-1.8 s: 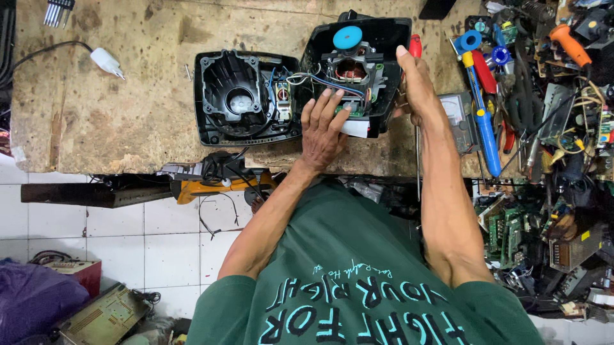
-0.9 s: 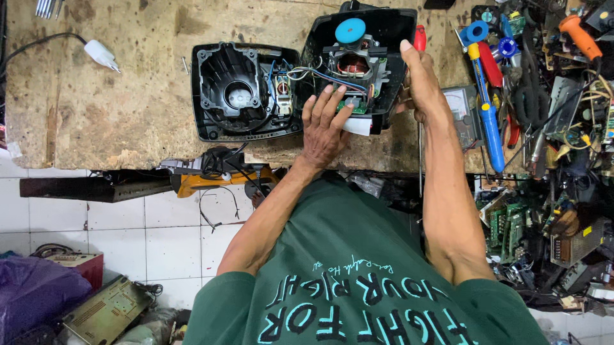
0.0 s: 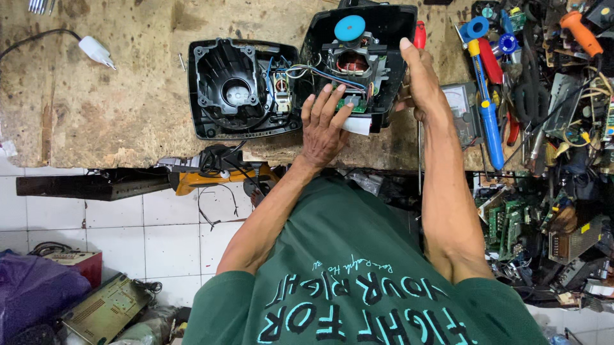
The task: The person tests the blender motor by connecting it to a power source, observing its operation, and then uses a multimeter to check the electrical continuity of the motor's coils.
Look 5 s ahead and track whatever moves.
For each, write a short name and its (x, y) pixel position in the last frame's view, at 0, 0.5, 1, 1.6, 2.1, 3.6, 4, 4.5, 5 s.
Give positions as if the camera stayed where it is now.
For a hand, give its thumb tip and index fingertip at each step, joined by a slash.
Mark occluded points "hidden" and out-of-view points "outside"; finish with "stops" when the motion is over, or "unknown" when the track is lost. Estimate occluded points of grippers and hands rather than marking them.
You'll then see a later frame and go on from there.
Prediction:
left hand: (354, 122)/(351, 104) (353, 122)/(351, 105) (354, 124)/(353, 109) (361, 133)/(353, 114) (354, 129)/(357, 115) (362, 137)/(354, 118) (366, 139)/(355, 118) (361, 132)/(354, 119) (365, 136)/(354, 117)
right hand: (406, 42)/(404, 54) (406, 43)/(404, 53) (405, 46)/(404, 59) (407, 52)/(404, 56) (399, 54)/(409, 55) (409, 56)/(416, 54) (410, 55)/(415, 55) (409, 55)/(406, 59) (407, 55)/(406, 59)

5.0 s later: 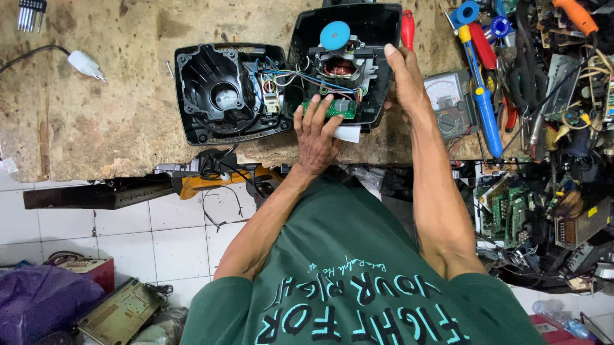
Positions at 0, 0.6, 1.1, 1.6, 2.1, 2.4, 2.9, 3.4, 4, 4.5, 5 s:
left hand: (354, 133)/(342, 115) (350, 129)/(342, 114) (350, 129)/(342, 114) (355, 133)/(342, 115) (354, 131)/(341, 114) (352, 128)/(342, 113) (352, 132)/(341, 115) (340, 123)/(341, 116) (350, 126)/(340, 110) (326, 115)/(318, 97) (355, 124)/(342, 103)
right hand: (390, 49)/(392, 52) (389, 48)/(389, 51) (390, 48)/(391, 50) (391, 47)/(393, 50) (391, 48)/(393, 48) (391, 48)/(392, 50) (392, 47)/(392, 52) (390, 47)/(390, 53) (392, 43)/(392, 51) (386, 31)/(395, 39) (385, 34)/(384, 47)

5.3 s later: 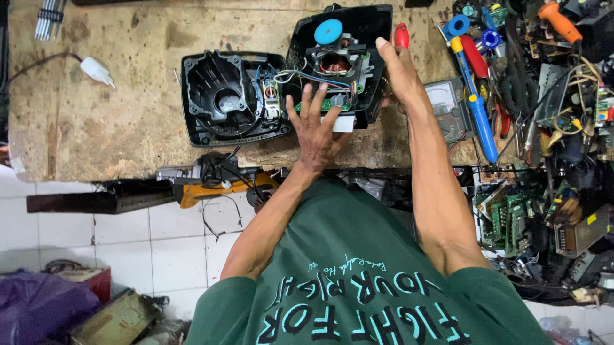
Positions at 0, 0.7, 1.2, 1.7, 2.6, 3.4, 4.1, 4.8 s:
black blender housing with motor and blue fan: (338, 67) (343, 72) (344, 72) (343, 70) (344, 78) (345, 75) (348, 48) (349, 35)
black power plug with cord: hidden hidden (256, 202) (153, 136) hidden hidden hidden hidden
left hand: (353, 128)/(340, 108) (256, 176)/(261, 184) (249, 200)/(257, 207) (154, 142)/(147, 143) (296, 126)/(291, 116) (308, 125)/(311, 122) (319, 90)/(317, 90) (326, 30)/outside
right hand: (381, 40)/(389, 47) (387, 52)/(390, 54) (390, 55)/(389, 57) (388, 51)/(386, 57) (396, 60)/(398, 57) (394, 58)/(398, 57) (378, 78)/(388, 26) (383, 32)/(381, 12)

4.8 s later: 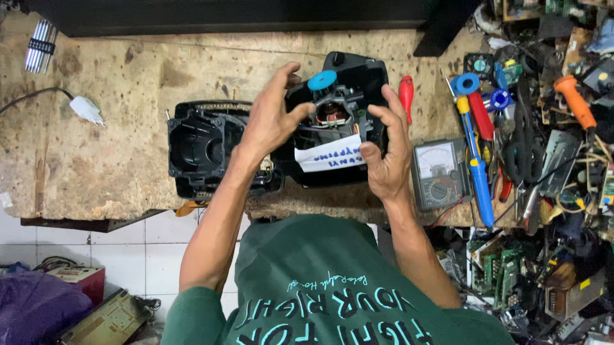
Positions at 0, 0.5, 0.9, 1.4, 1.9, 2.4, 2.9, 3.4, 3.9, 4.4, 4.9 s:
black blender housing with motor and blue fan: (336, 125) (341, 110) (343, 107) (344, 108) (344, 107) (340, 106) (339, 105) (340, 106) (342, 104) (343, 103) (338, 102)
left hand: (315, 108)/(297, 65) (328, 107)/(315, 43) (330, 105)/(323, 40) (330, 105)/(331, 50) (330, 106)/(329, 46) (302, 107)/(301, 81) (308, 108)/(316, 96) (305, 102)/(313, 100) (327, 83)/(332, 58) (318, 85)/(338, 62) (316, 80)/(313, 53)
right hand: (366, 148)/(370, 109) (367, 135)/(371, 98) (367, 136)/(371, 97) (367, 138)/(371, 100) (367, 136)/(371, 98) (361, 139)/(368, 99) (360, 140)/(369, 100) (360, 141)/(369, 100) (366, 134)/(371, 97) stops

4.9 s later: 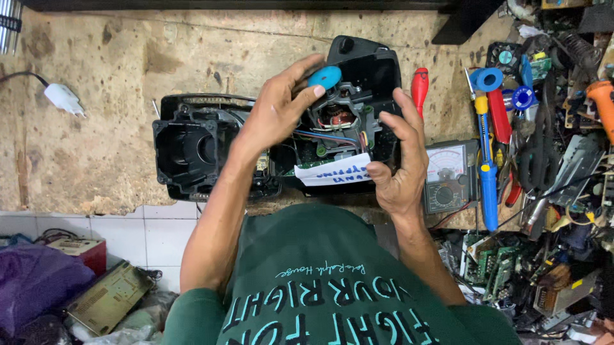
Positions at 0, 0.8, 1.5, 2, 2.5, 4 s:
black blender housing with motor and blue fan: (345, 122) (350, 154) (344, 149) (346, 146) (336, 144) (335, 140)
left hand: (322, 90)/(319, 56) (330, 165)/(326, 128) (327, 159)/(321, 123) (317, 169)/(311, 139) (320, 165)/(307, 127) (327, 151)/(312, 118)
right hand: (373, 168)/(383, 114) (380, 171)/(420, 125) (382, 168)/(413, 121) (369, 189)/(420, 130) (372, 166)/(412, 109) (361, 129)/(402, 89)

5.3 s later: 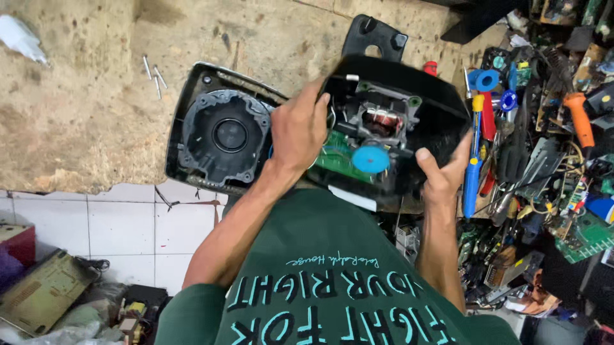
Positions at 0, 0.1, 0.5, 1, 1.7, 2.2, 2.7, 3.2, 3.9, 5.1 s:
black blender housing with motor and blue fan: (389, 132) (398, 119) (401, 126) (401, 121) (401, 120) (392, 120) (394, 121) (389, 117) (372, 113) (368, 130)
black blender base cover: (228, 131) (228, 131) (228, 131) (228, 131) (228, 131) (228, 131) (228, 131) (228, 131) (228, 131) (223, 155)
left hand: (326, 97)/(328, 84) (326, 105)/(330, 88) (332, 118)/(339, 100) (327, 111)/(331, 95) (345, 121)/(339, 84) (345, 143)/(324, 88) (345, 146)/(324, 94) (341, 120)/(320, 74) (336, 191)/(333, 161) (349, 196)/(338, 197)
right hand: (422, 154)/(471, 121) (420, 152)/(485, 108) (408, 166)/(480, 124) (395, 166)/(481, 114) (397, 166)/(484, 118) (392, 171)/(476, 119) (394, 169)/(479, 119) (453, 110)/(466, 73) (423, 59)/(406, 79) (407, 107)/(401, 116)

